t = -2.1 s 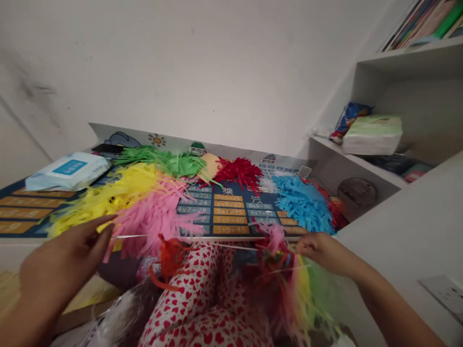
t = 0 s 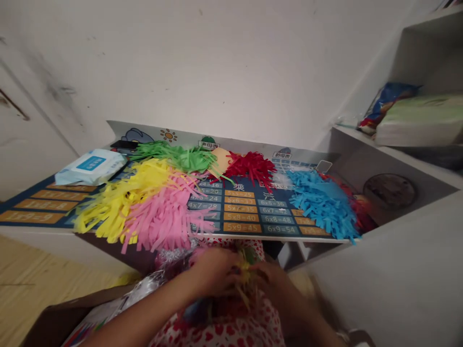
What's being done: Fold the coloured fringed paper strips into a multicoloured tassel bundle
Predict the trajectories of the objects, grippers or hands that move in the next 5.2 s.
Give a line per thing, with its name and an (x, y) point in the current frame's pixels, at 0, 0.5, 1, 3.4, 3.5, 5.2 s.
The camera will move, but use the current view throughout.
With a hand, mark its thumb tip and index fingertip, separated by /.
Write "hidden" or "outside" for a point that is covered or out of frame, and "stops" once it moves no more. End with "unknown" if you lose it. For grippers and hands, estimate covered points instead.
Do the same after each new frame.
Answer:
multicoloured tassel bundle on white string: (228, 292) (219, 278) (247, 269) (298, 260) (307, 258) (246, 245)
left hand: (236, 274)/(240, 267) (218, 256)/(225, 255) (230, 242)/(235, 245) unknown
right hand: (256, 273)/(250, 270) (239, 261)/(241, 267) (279, 256)/(285, 266) (323, 268)/(324, 279) (312, 286)/(315, 296) (261, 234)/(255, 236)

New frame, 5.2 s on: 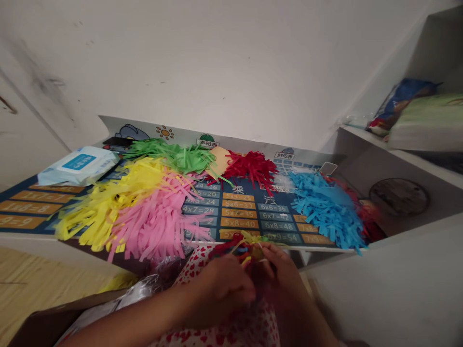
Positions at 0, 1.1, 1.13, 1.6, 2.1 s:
multicoloured tassel bundle on white string: (245, 260) (224, 296) (225, 296) (221, 280) (217, 265)
left hand: (255, 302)/(252, 319) (255, 281)/(256, 273) (253, 278)/(254, 274) unknown
right hand: (261, 248)/(254, 249) (255, 265)/(257, 275) (258, 267)/(259, 275) unknown

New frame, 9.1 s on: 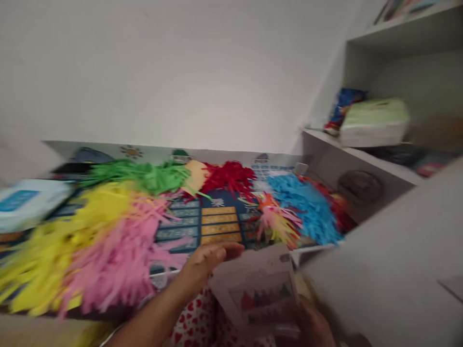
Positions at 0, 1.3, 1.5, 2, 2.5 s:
white printed packaging card: (257, 292) (218, 280) (217, 282) (210, 282) (216, 298)
left hand: (227, 248)/(239, 245) (209, 253)/(207, 254) (207, 255)/(205, 258) (211, 257)/(213, 254) (212, 281)/(207, 309)
right hand: (289, 306)/(278, 308) (233, 258)/(238, 239) (228, 260)/(234, 240) (227, 266)/(219, 259) (251, 280)/(251, 287)

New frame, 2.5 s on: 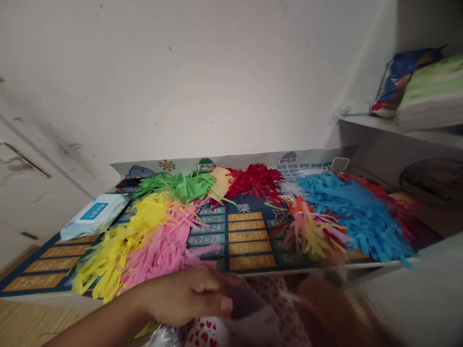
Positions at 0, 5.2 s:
white printed packaging card: (246, 313) (239, 303)
right hand: (285, 297)/(286, 304) outside

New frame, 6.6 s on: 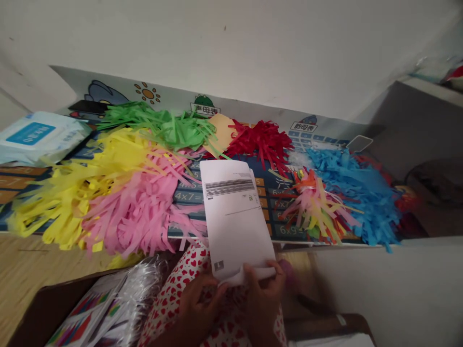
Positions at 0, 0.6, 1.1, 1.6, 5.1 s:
white printed packaging card: (236, 224) (237, 225) (249, 232) (232, 294) (223, 281)
beige paper sheet: (220, 133) (220, 133) (220, 133) (220, 133) (202, 230)
left hand: (223, 283)/(217, 283) (233, 275)/(234, 266) (206, 291)/(214, 290) (214, 288)/(224, 260) (194, 272)/(181, 300)

